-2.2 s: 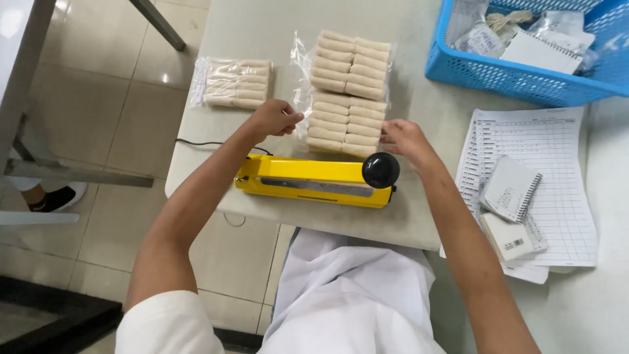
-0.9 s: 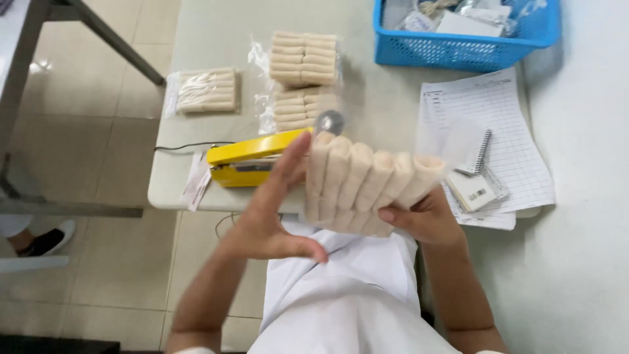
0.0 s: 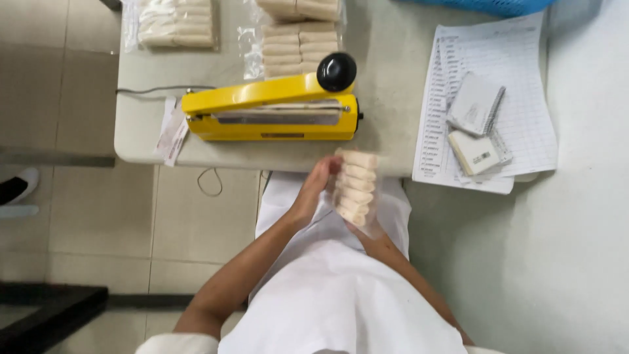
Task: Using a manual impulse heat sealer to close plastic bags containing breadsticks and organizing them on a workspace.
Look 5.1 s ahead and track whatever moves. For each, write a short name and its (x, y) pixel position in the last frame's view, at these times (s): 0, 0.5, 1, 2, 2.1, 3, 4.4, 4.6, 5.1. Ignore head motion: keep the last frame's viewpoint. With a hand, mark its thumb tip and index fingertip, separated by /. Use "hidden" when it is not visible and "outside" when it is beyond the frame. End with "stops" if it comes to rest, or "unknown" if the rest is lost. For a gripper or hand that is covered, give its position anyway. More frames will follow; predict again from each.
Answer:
clear bag of breadsticks: (356, 189) (359, 187) (344, 175) (363, 152) (361, 156) (367, 196) (286, 155) stops
left hand: (325, 164)/(341, 156) (356, 191)/(354, 150) (345, 146)/(333, 120) (352, 165)/(346, 145) (347, 168)/(341, 150) (342, 231)/(355, 187) (271, 162)/(272, 146) (273, 163)/(272, 147) (264, 159)/(267, 143)
right hand: (358, 158)/(371, 172) (371, 181)/(368, 177) (360, 153)/(368, 126) (373, 157)/(381, 140) (376, 157)/(377, 148) (415, 178)/(416, 170) (326, 79)/(335, 95) stops

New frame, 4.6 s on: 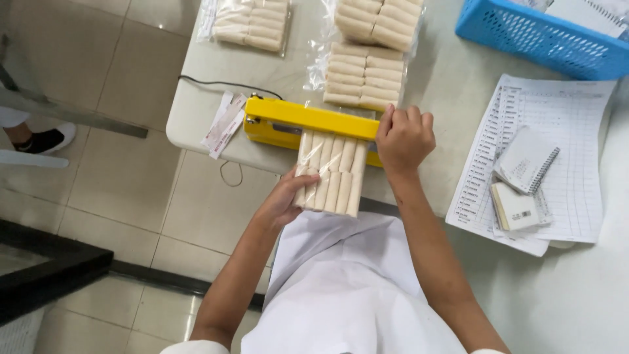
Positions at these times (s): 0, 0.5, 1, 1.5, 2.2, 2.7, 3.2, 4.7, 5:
clear bag of breadsticks: (330, 172) (328, 172) (332, 171) (357, 174) (363, 174) (362, 172) (361, 177) (351, 189) (333, 181)
small printed paper label: hidden hidden hidden hidden (223, 124) (301, 137) hidden (363, 153) (343, 137)
left hand: (316, 177)/(316, 160) (309, 172)/(311, 155) (317, 176)/(310, 147) (347, 191)/(344, 165) (223, 128)/(222, 125) (294, 145)/(294, 137) (360, 165)/(366, 171) (352, 185)/(347, 176) (329, 165)/(326, 160)
right hand: (391, 108)/(392, 126) (389, 109)/(390, 128) (401, 152)/(420, 159) (389, 180)/(391, 175) (392, 173)/(390, 173) (387, 175)/(389, 172) (382, 181)/(381, 174) (385, 145)/(388, 143) (437, 71)/(427, 77)

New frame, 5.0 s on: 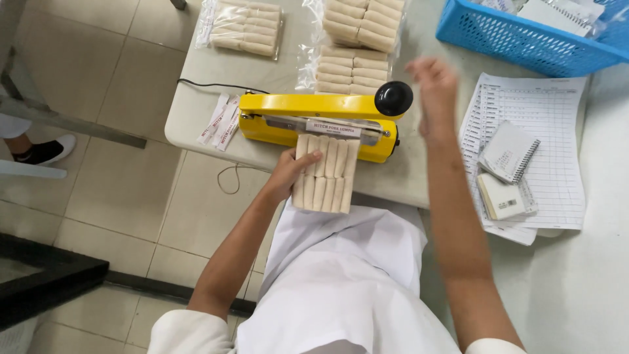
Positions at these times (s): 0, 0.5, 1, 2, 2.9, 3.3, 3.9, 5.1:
clear bag of breadsticks: (325, 172) (321, 176) (320, 174) (234, 9) (245, 25) stops
clear bag of breadsticks: (352, 71) (352, 71) (352, 71) (352, 71) (352, 71) (352, 71) (352, 71) (523, 70)
small printed paper label: (333, 129) (331, 131) (330, 130) outside hidden hidden hidden hidden
left hand: (320, 155)/(319, 153) (322, 153)/(319, 156) (323, 150)/(315, 149) (216, 5)/(204, 5) (350, 82)/(365, 53) (348, 83)/(361, 58) (343, 69)/(355, 51) (447, 97)/outside
right hand: (417, 63)/(408, 68) (372, 101)/(379, 113) (377, 101)/(378, 116) (477, 157)/(464, 158) (354, 87)/(355, 58) (355, 90)/(355, 60) (355, 91)/(355, 57) (468, 117)/(509, 67)

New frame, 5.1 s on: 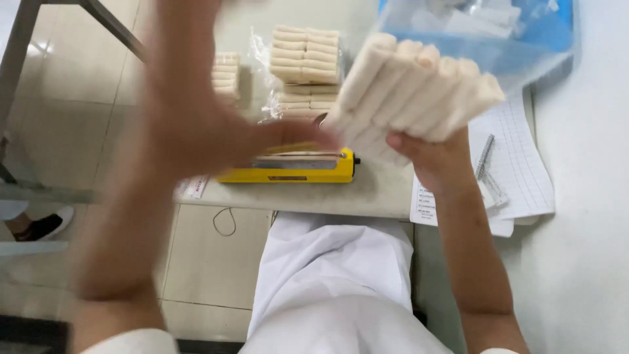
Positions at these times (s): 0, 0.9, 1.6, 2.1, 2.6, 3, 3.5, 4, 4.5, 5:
clear bag of breadsticks: (415, 90) (337, 202) (338, 220) (305, 195) (292, 191) (288, 196) (291, 197) (292, 196) (413, 270) (362, 236)
yellow heat sealer with black-knobbed lever: (287, 163) (287, 163) (287, 163) (287, 163) (287, 163) (268, 157) (272, 157) stops
left hand: (335, 131)/outside (327, 212)/(331, 193) (305, 243)/(323, 182) (294, 201)/(288, 178) (277, 194)/(278, 181) (276, 198)/(275, 180) (274, 188)/(274, 178) (282, 196)/(275, 172) outside/(383, 315) (319, 265)/(336, 206)
right hand: (389, 136)/(413, 87) (341, 211)/(339, 192) (363, 196)/(358, 197) (323, 137)/(324, 140) (322, 113)/(313, 106) (314, 128)/(334, 140) (324, 134)/(333, 146) (322, 125)/(331, 132) (353, 271)/(364, 226) (374, 256)/(374, 240)

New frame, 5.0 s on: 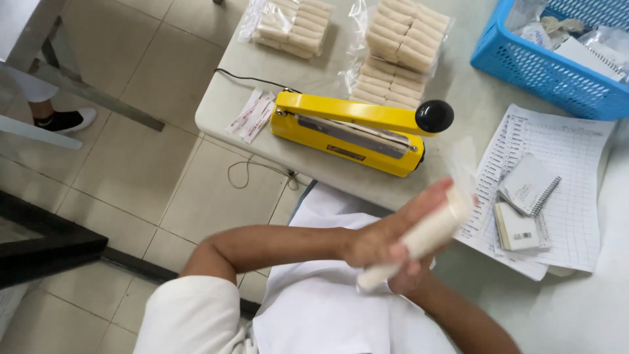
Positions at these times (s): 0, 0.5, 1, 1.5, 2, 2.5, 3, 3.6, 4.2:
clear bag of breadsticks: (423, 236) (386, 197) (394, 180) (390, 176) (390, 183) (406, 192) (401, 179) (355, 186) (345, 181)
small printed paper label: hidden hidden (253, 122) (257, 114) (297, 128) (346, 145) (411, 168) (370, 145) (356, 136)
left hand: (404, 252)/(440, 199) (369, 207)/(374, 179) (260, 126)/(253, 121) (251, 118)/(249, 118) (393, 155)/(392, 158) (399, 199)/(409, 183) (387, 170)/(393, 146) (357, 171)/(353, 164) (345, 159)/(341, 156)
right hand: (410, 257)/(416, 243) (391, 212)/(405, 201) (398, 195)/(414, 182) (417, 175)/(420, 171) (405, 186)/(407, 179) (403, 187)/(406, 177) (428, 181)/(411, 178) (400, 139)/(415, 138) (405, 116)/(413, 130)

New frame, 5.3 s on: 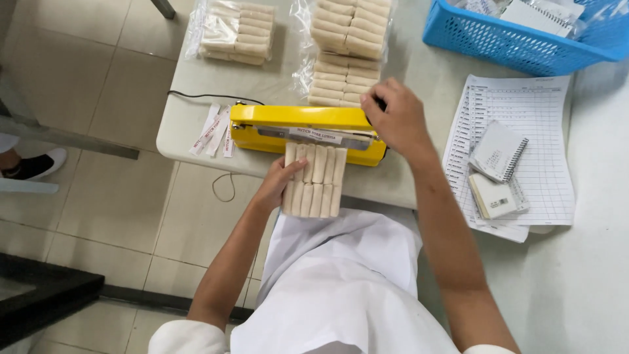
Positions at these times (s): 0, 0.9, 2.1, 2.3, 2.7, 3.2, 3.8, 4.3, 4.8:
clear bag of breadsticks: (313, 179) (230, 23) stops
clear bag of breadsticks: (344, 81) (345, 85) (515, 129) (479, 194) (376, 182) (343, 173) (339, 188) (356, 269) (358, 202)
small printed paper label: (316, 136) (186, 15) (188, 30) stops
left hand: (310, 159)/(308, 157) (230, 17)/(202, 27) (385, 202)/(386, 177) (416, 225)/(418, 151) (355, 191)/(359, 170) (330, 184)/(332, 156) (326, 181)/(335, 174) (332, 274)/(362, 256) (353, 202)/(357, 185)
right hand: (360, 99)/(367, 104) (362, 82)/(388, 77) (544, 162)/(557, 134) (519, 227)/(542, 188) (366, 193)/(383, 173) (347, 187)/(355, 164) (361, 186)/(353, 171) (428, 295)/(404, 244) (409, 165)/(404, 167)

